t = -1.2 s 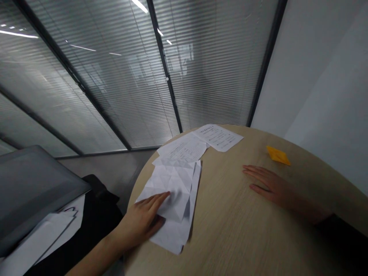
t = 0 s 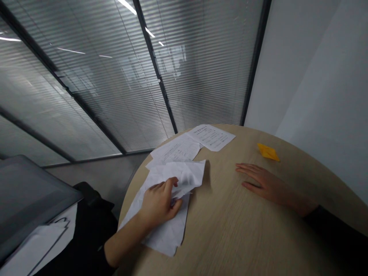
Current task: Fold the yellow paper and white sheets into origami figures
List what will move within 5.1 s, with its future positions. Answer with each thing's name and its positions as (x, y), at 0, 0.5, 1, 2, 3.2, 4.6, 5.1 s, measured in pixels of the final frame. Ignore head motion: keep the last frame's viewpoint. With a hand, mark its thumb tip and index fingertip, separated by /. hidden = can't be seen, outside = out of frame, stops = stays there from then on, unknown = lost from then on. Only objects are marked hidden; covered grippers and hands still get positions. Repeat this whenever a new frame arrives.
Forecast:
creased white paper sheet: (168, 188) (222, 181) (234, 190) (232, 187) (228, 178) (220, 174) (223, 174)
left hand: (176, 198)/(177, 185) (243, 205)/(237, 184) (245, 217)/(250, 209) (225, 206)/(223, 181) (209, 186)/(211, 184) (208, 184)/(214, 172) (221, 197)/(214, 174)
right hand: (243, 183)/(234, 170) (252, 171)/(244, 162) (244, 182)/(233, 170) (233, 171)/(228, 157) (255, 185)/(240, 174) (226, 176)/(220, 160) (235, 170)/(229, 157)

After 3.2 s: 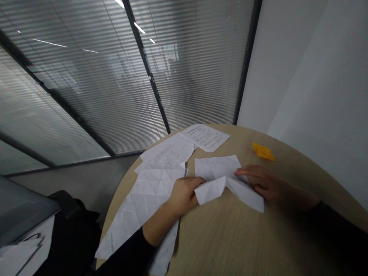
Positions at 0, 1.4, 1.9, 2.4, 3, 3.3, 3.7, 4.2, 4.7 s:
creased white paper sheet: (224, 181) (215, 177) (219, 176) (224, 177) (224, 182) (226, 191) (222, 191) (222, 189) (218, 191)
left hand: (205, 191)/(206, 188) (203, 188)/(209, 175) (216, 202)/(209, 177) (204, 185)/(208, 184) (212, 190)/(211, 180) (210, 188)/(211, 184) (208, 188)/(215, 186) (214, 192)/(213, 185) (215, 196)/(215, 181)
right hand: (251, 187)/(236, 176) (222, 179)/(215, 162) (230, 172)/(224, 158) (239, 185)/(233, 180) (234, 192)/(226, 184) (234, 207)/(225, 204) (233, 188)/(227, 179) (235, 185)/(230, 171) (248, 193)/(229, 187)

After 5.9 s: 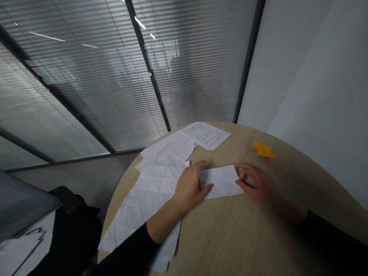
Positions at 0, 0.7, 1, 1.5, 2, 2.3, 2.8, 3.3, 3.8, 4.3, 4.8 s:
creased white paper sheet: (220, 182) (219, 183) (222, 182) (218, 180) (220, 181) (220, 172) (217, 178) (221, 178) (223, 181) (225, 185) (225, 188)
left hand: (212, 184)/(208, 166) (218, 196)/(213, 182) (218, 196)/(214, 182) (216, 192)/(210, 170) (214, 188)/(211, 169) (210, 188)/(218, 185) (219, 195)/(218, 185) (225, 213)/(223, 191) (224, 218)/(226, 196) (223, 209)/(221, 193) (222, 209)/(223, 193)
right hand: (238, 179)/(234, 172) (226, 202)/(222, 175) (234, 190)/(228, 169) (230, 176)/(225, 161) (233, 173)/(228, 167) (243, 170)/(238, 173) (229, 186)/(224, 179) (227, 190)/(215, 174) (233, 177)/(230, 161) (234, 178)/(231, 164) (232, 189)/(224, 186)

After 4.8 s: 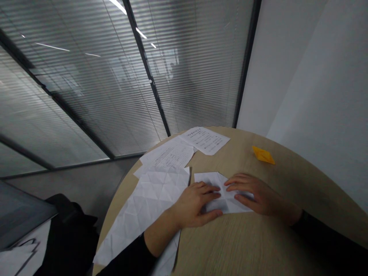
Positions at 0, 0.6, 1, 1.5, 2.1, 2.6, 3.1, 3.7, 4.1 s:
creased white paper sheet: (225, 195) (224, 195) (225, 196) (225, 196) (223, 197) (225, 201) (225, 202) (227, 200) (229, 201)
left hand: (222, 217)/(223, 200) (221, 211)/(224, 201) (221, 208)/(224, 201) (218, 208)/(222, 199) (210, 193)/(204, 170) (221, 209)/(225, 202) (224, 225)/(226, 203) (221, 216)/(224, 206) (214, 199)/(214, 204)
right hand: (233, 195)/(224, 193) (222, 189)/(211, 173) (245, 215)/(233, 193) (224, 184)/(213, 171) (235, 193)/(225, 180) (233, 194)/(218, 182) (231, 197)/(217, 180) (246, 214)/(232, 202) (247, 202)/(238, 201)

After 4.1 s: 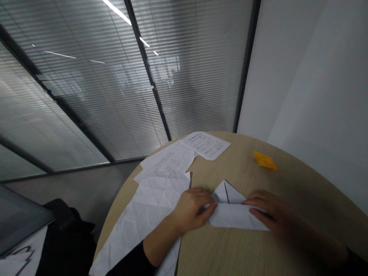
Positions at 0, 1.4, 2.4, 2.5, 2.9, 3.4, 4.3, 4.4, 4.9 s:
creased white paper sheet: (231, 209) (230, 207) (231, 198) (230, 201) (230, 202) (230, 202) (231, 200) (231, 201) (231, 205)
left hand: (216, 206)/(216, 211) (219, 211)/(217, 193) (206, 203)/(214, 198) (209, 206)/(215, 203) (209, 202)/(211, 186) (207, 202)/(210, 187) (202, 199)/(205, 201) (202, 198)/(205, 201) (206, 200)/(207, 201)
right hand: (250, 209)/(240, 208) (246, 204)/(238, 192) (250, 200)/(241, 197) (247, 203)/(241, 199) (245, 197)/(238, 181) (244, 198)/(237, 187) (254, 201)/(245, 196) (254, 200)/(246, 197) (248, 198)/(247, 201)

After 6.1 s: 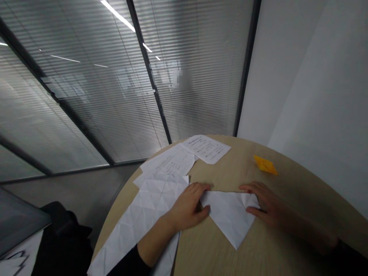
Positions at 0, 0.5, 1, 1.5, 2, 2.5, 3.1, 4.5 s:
creased white paper sheet: (232, 214) (232, 216) (233, 217) (233, 214) (233, 214) (235, 221) (234, 222) (232, 219)
left hand: (207, 209)/(212, 190) (213, 212)/(210, 195) (210, 204)/(210, 199) (209, 208)/(210, 192) (211, 218)/(210, 190) (207, 212)/(208, 214) (212, 218)/(210, 209) (219, 215)/(216, 209)
right hand: (249, 206)/(239, 191) (244, 204)/(234, 192) (246, 202)/(237, 192) (248, 201)/(240, 192) (248, 202)/(241, 194) (252, 210)/(251, 213) (246, 214)/(241, 207) (243, 209)/(237, 205)

